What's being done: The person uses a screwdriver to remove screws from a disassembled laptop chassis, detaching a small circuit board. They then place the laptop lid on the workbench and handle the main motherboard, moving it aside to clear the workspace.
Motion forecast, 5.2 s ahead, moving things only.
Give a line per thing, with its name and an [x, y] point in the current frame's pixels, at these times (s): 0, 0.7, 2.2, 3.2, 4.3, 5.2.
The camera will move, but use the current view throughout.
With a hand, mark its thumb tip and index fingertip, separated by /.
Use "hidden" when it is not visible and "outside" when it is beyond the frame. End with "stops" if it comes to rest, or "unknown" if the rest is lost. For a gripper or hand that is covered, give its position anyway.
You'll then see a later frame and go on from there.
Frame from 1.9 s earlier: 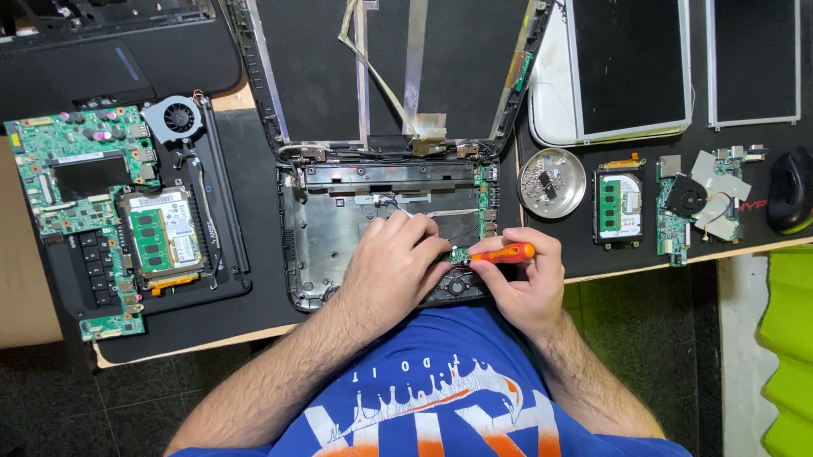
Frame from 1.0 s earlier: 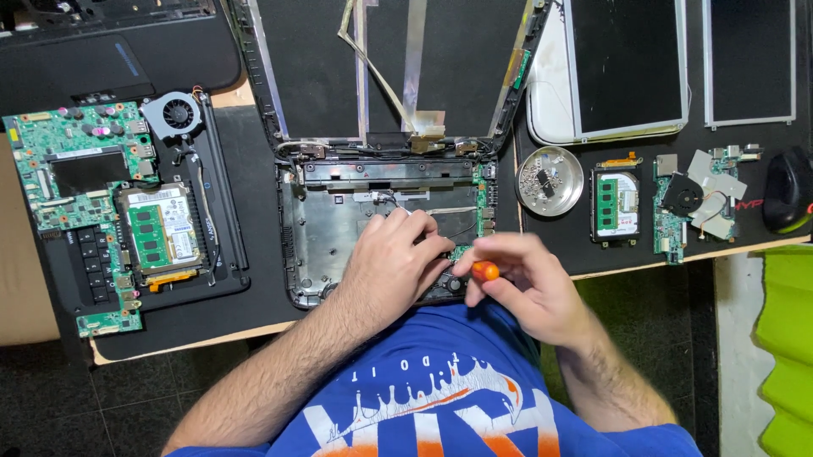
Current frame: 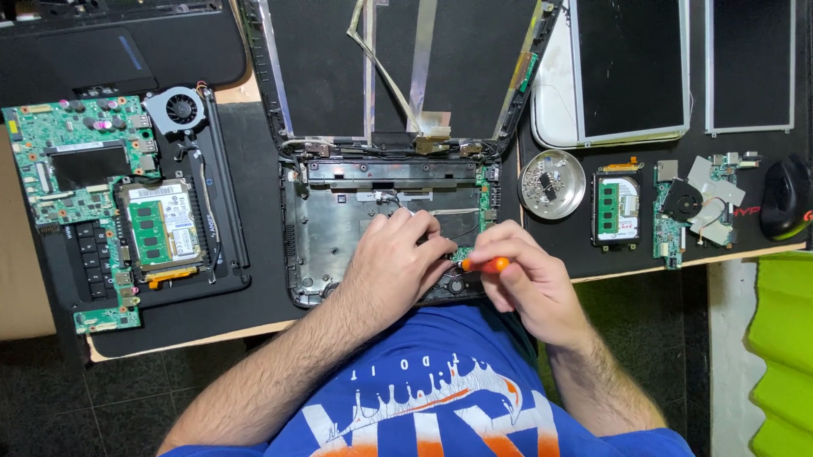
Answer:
orange screwdriver: [484, 264] [485, 262] [498, 234] [482, 275] [486, 287] [499, 270]
right hand: [509, 264]/[476, 261] [514, 258]/[473, 249] [492, 235]/[503, 201] [495, 281]/[469, 265] [493, 313]/[498, 266] [512, 280]/[501, 256]

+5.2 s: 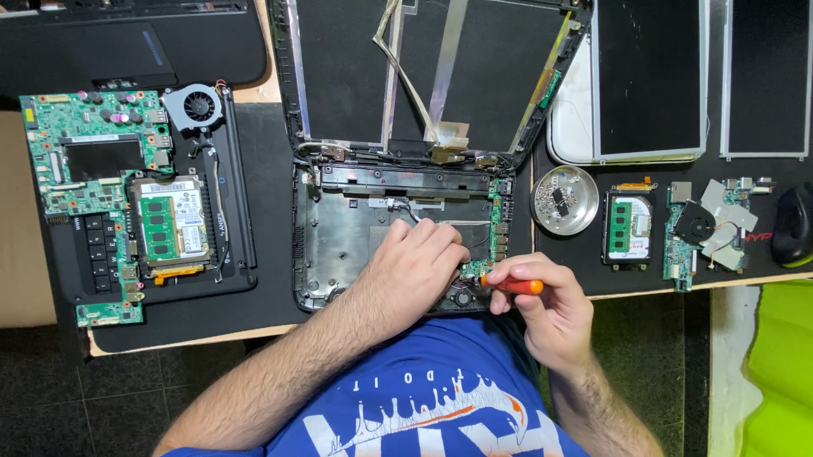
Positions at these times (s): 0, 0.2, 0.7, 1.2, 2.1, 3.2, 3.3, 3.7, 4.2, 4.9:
orange screwdriver: [511, 284] [504, 282] [536, 272] [641, 221] [559, 271] [569, 260] [572, 259] [565, 346] [522, 272] [573, 281]
small L-shaped green circuit board: [498, 231] [498, 231] [498, 231] [498, 231] [498, 231] [508, 239] [518, 240] [505, 335] [446, 316] [451, 311]
left hand: [453, 266]/[453, 257] [454, 266]/[453, 256] [455, 265]/[454, 258] [455, 272]/[459, 260] [460, 265]/[457, 256] [453, 276]/[464, 259] [460, 277]/[469, 261] [455, 281]/[464, 274] [425, 265]/[443, 275] [427, 281]/[428, 290]
right hand: [524, 295]/[514, 270] [517, 291]/[507, 267] [571, 283]/[561, 253] [601, 211]/[607, 209] [538, 266]/[528, 274] [506, 270]/[549, 275] [506, 268]/[551, 274] [490, 303]/[540, 339] [451, 292]/[496, 291] [554, 282]/[521, 289]

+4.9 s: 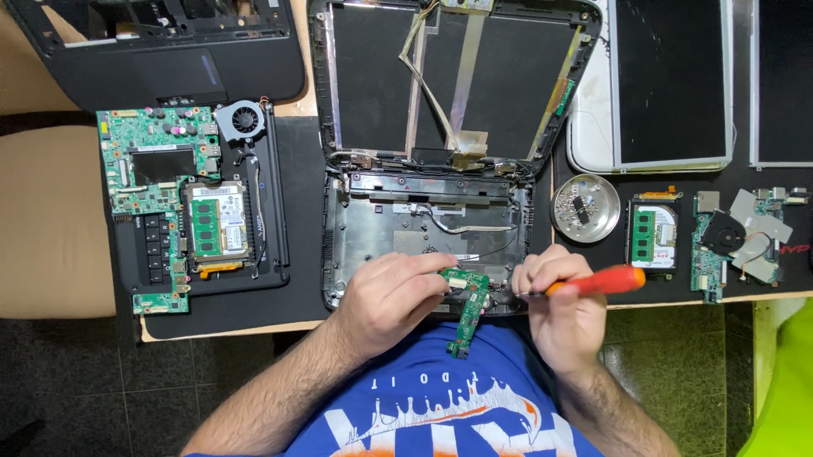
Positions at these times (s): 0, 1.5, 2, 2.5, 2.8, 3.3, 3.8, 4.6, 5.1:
orange screwdriver: [592, 283] [544, 317] [539, 322] [539, 322] [538, 321] [544, 317] [512, 335] [583, 357] [759, 312]
small L-shaped green circuit board: [470, 308] [473, 318] [472, 318] [474, 316] [472, 316] [473, 318] [474, 315] [481, 315] [490, 320]
short black cable with white connectors: hidden hidden hidden hidden hidden hidden [465, 293] [526, 312] [715, 231]
left hand: [448, 280]/[448, 287] [458, 293]/[455, 295] [458, 296]/[454, 295] [458, 294]/[455, 296] [459, 296]/[453, 295] [455, 297]/[450, 300] [453, 286]/[459, 286] [456, 304]/[463, 263] [465, 292]/[468, 273]
right hand: [572, 283]/[540, 291] [493, 313]/[514, 307] [489, 321]/[508, 319] [492, 318]/[509, 319] [491, 319]/[506, 320] [493, 325]/[511, 320] [470, 302]/[464, 287] [531, 316]/[539, 311] [730, 272]/[734, 277]

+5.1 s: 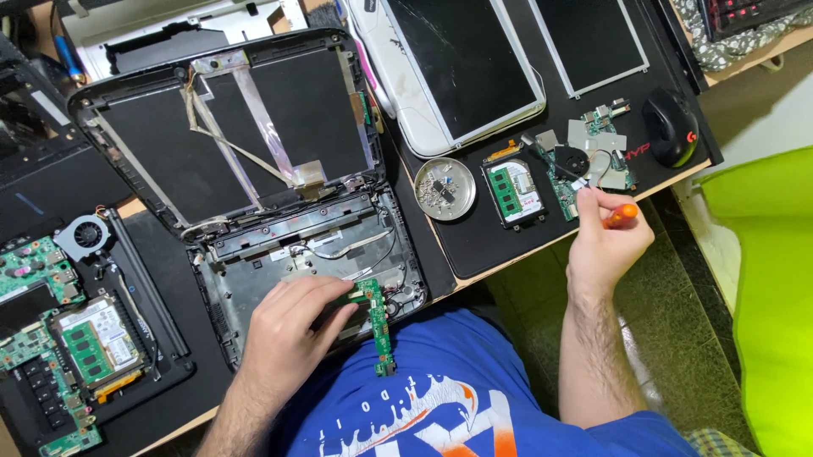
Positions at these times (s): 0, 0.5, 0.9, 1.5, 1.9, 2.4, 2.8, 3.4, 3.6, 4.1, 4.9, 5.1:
orange screwdriver: [620, 216] [576, 214] [574, 244] [527, 272] [551, 252] [584, 223] [584, 227] [534, 232] [477, 193] [413, 122] [441, 187] [454, 221]
small L-shaped green circuit board: [377, 324] [387, 314] [401, 314] [475, 248] [525, 224] [543, 177] [537, 169] [541, 175] stops
black laptop chassis with stickered lid: [282, 213] [282, 213] [282, 213] [282, 213] [282, 213] [282, 213] [282, 213] [282, 213] [282, 213] [277, 209] [299, 264] [318, 273]
short black cable with white connectors: [554, 163] [539, 177] [538, 174] [538, 174] [538, 174] hidden hidden hidden hidden hidden hidden hidden
left hand: [356, 306]/[349, 288] [360, 297]/[352, 282] [370, 293]/[362, 277] [444, 281]/[436, 291] [493, 269]/[496, 250] [535, 224]/[527, 219] [534, 216]/[528, 210] [465, 314]/[438, 325] [266, 274]/[272, 289] [32, 200]/[78, 147] [135, 376]/[147, 352] [221, 390]/[197, 346]
right hand: [586, 191]/[591, 194] [563, 202]/[568, 219] [544, 235]/[545, 224] [481, 264]/[487, 261] [517, 247]/[524, 255] [556, 215]/[560, 205] [559, 219]/[562, 204] [511, 234]/[514, 256] [445, 213]/[465, 217] [388, 152]/[402, 142] [437, 218]/[434, 203] [426, 274]/[440, 244]

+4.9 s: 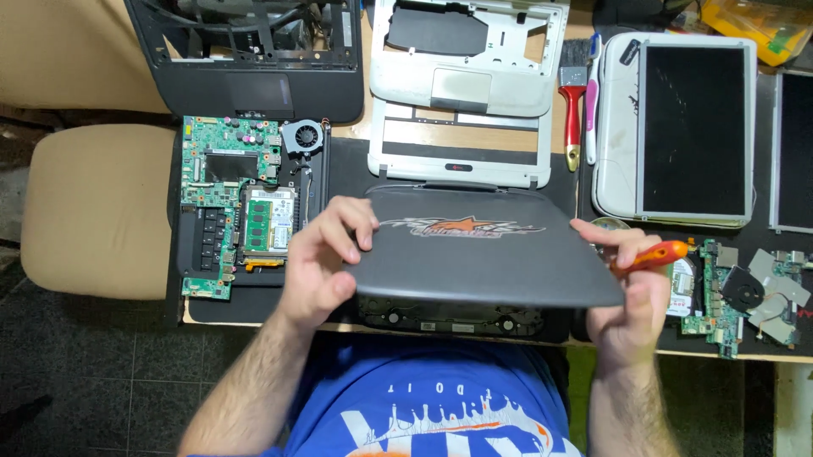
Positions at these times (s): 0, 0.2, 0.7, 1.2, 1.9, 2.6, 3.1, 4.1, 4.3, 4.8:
orange screwdriver: [649, 258] [628, 291] [588, 305] [605, 313] [606, 118] [612, 110] [594, 112] [531, 163] [499, 177] [496, 176]
black laptop chassis with stickered lid: [470, 254] [462, 267] [457, 263] [459, 254] [483, 88] [475, 55] [471, 48] [470, 82] stops
left hand: [356, 279]/[352, 263] [364, 321]/[364, 275] [382, 306]/[362, 247] [379, 316]/[377, 277] [413, 145]/[421, 118] [423, 133]/[444, 107] [431, 114]/[447, 100] [463, 181]/[468, 145] [451, 181]/[455, 155] [456, 180]/[456, 167]
right hand: [638, 284]/[621, 266] [569, 322]/[599, 303] [531, 326]/[560, 289] [539, 330]/[567, 316] [549, 152]/[590, 135] [549, 120]/[583, 120] [538, 120]/[571, 120] [493, 188]/[521, 160] [494, 194]/[506, 178] [501, 185]/[505, 180]

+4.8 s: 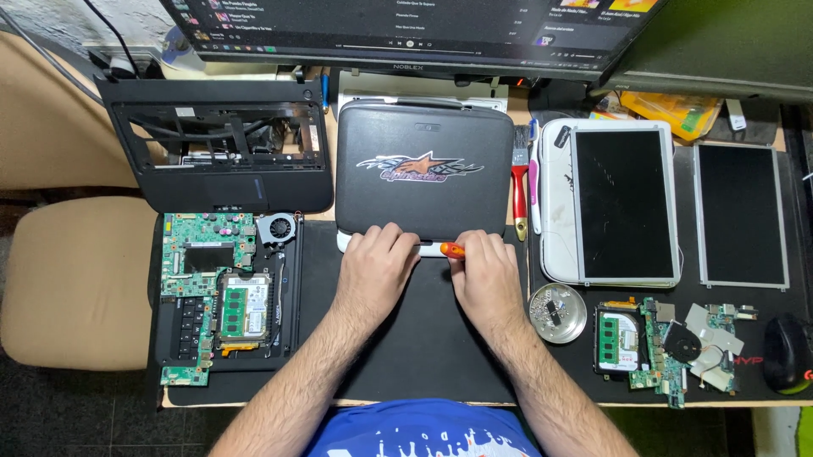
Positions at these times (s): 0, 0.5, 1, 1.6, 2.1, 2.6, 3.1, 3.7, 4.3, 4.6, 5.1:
orange screwdriver: [451, 250] [455, 310] [455, 319] stops
large green motherboard: [203, 267] [203, 267] [203, 267] [203, 267] [203, 267] [203, 267] [203, 267] [194, 260] [196, 262] [188, 267] [184, 267]
left hand: [415, 254]/[414, 243] [411, 328]/[398, 339] [366, 413]/[360, 413] [312, 407]/[302, 412] [221, 332]/[213, 295] [228, 334]/[216, 295] [226, 325]/[224, 290] [181, 288]/[153, 266] [173, 285]/[142, 262] [165, 292]/[139, 268] [154, 291]/[131, 262]
right hand: [457, 256]/[459, 254] [448, 314]/[451, 303] [454, 323]/[453, 299] [351, 378]/[385, 376] [259, 335]/[259, 310] [258, 328]/[258, 311] [258, 318]/[251, 295] [252, 311]/[245, 280] [236, 316]/[229, 274] [239, 321]/[229, 275] [234, 315]/[227, 278]

